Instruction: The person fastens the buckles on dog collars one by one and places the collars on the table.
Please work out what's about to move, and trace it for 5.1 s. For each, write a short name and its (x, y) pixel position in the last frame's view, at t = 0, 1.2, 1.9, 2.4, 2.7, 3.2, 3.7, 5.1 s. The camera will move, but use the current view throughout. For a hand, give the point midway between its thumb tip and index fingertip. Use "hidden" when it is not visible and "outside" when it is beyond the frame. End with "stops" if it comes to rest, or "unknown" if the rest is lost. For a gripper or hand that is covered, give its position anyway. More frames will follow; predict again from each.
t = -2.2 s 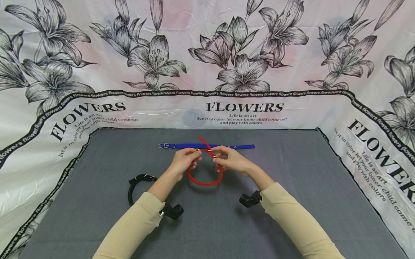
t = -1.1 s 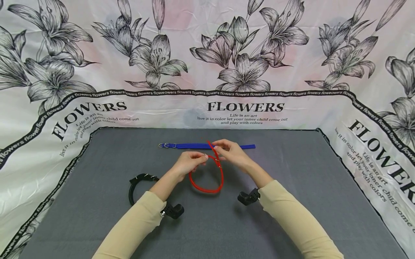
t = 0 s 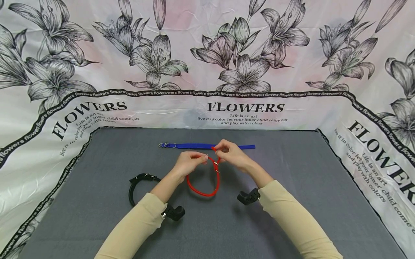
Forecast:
red dog collar: (203, 194) (202, 200) (203, 196) (204, 199) (204, 199) (203, 191) (201, 182) (199, 192)
left hand: (212, 156) (214, 161) (212, 158) (214, 162) (214, 162) (207, 153) (200, 148) (191, 165)
right hand: (218, 152) (215, 161) (216, 159) (218, 163) (218, 163) (217, 158) (217, 164) (214, 167)

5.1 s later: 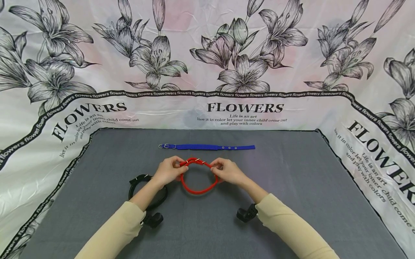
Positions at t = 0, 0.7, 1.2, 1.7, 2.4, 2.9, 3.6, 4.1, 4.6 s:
red dog collar: (198, 193) (199, 202) (200, 205) stops
left hand: (190, 166) (190, 177) (191, 180) (191, 179) (187, 157) (187, 146) (181, 144) (179, 146) (178, 148)
right hand: (214, 168) (213, 177) (214, 180) (213, 179) (225, 161) (235, 151) (240, 146) (241, 146) (242, 149)

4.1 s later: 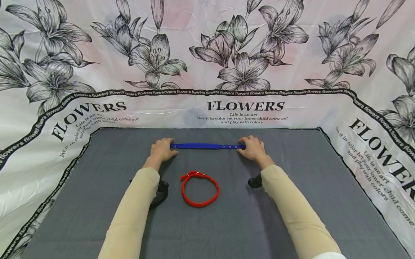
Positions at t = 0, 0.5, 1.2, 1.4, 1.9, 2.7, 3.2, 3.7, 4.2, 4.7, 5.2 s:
blue dog collar: (207, 146) (207, 148) (206, 147) (206, 145) (205, 141) (206, 143) (205, 143) (208, 146) (208, 158) (208, 163) (209, 167)
left hand: (179, 145) (178, 148) (176, 146) (175, 144) (173, 142) (171, 143) (172, 139) (175, 133) (177, 131) (177, 131) (184, 131)
right hand: (241, 145) (243, 147) (243, 147) (243, 146) (244, 145) (246, 143) (245, 141) (246, 133) (246, 128) (241, 128) (238, 130)

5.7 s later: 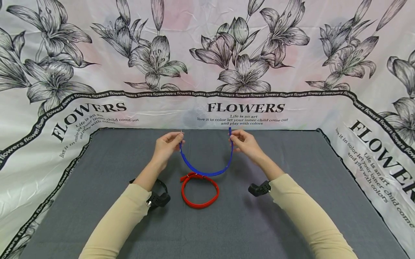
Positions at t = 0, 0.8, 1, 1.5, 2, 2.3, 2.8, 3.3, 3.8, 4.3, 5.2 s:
blue dog collar: (208, 175) (211, 187) (212, 192) (211, 196) stops
left hand: (187, 134) (200, 142) (204, 146) (207, 151) (210, 155) (210, 155) (209, 154) (210, 154) (208, 152) stops
right hand: (233, 135) (219, 148) (217, 153) (214, 156) (213, 156) (214, 156) (212, 155) stops

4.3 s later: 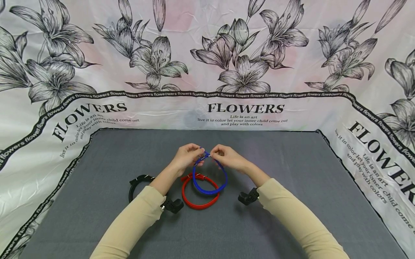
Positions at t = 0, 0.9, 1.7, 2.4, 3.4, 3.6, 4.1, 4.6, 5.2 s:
blue dog collar: (210, 192) (210, 194) (210, 193) (206, 192) (205, 193) (205, 192) (204, 191) stops
left hand: (208, 150) (209, 150) (211, 158) (210, 154) (211, 154) (211, 155) (210, 153) (205, 148) (205, 150)

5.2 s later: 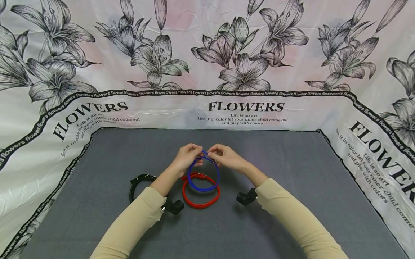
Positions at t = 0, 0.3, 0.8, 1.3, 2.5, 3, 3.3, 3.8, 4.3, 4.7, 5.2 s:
left hand: (206, 148) (207, 150) (207, 149) (209, 152) (208, 151) (207, 149) (204, 147) (202, 145) (209, 152) (209, 154) (211, 157)

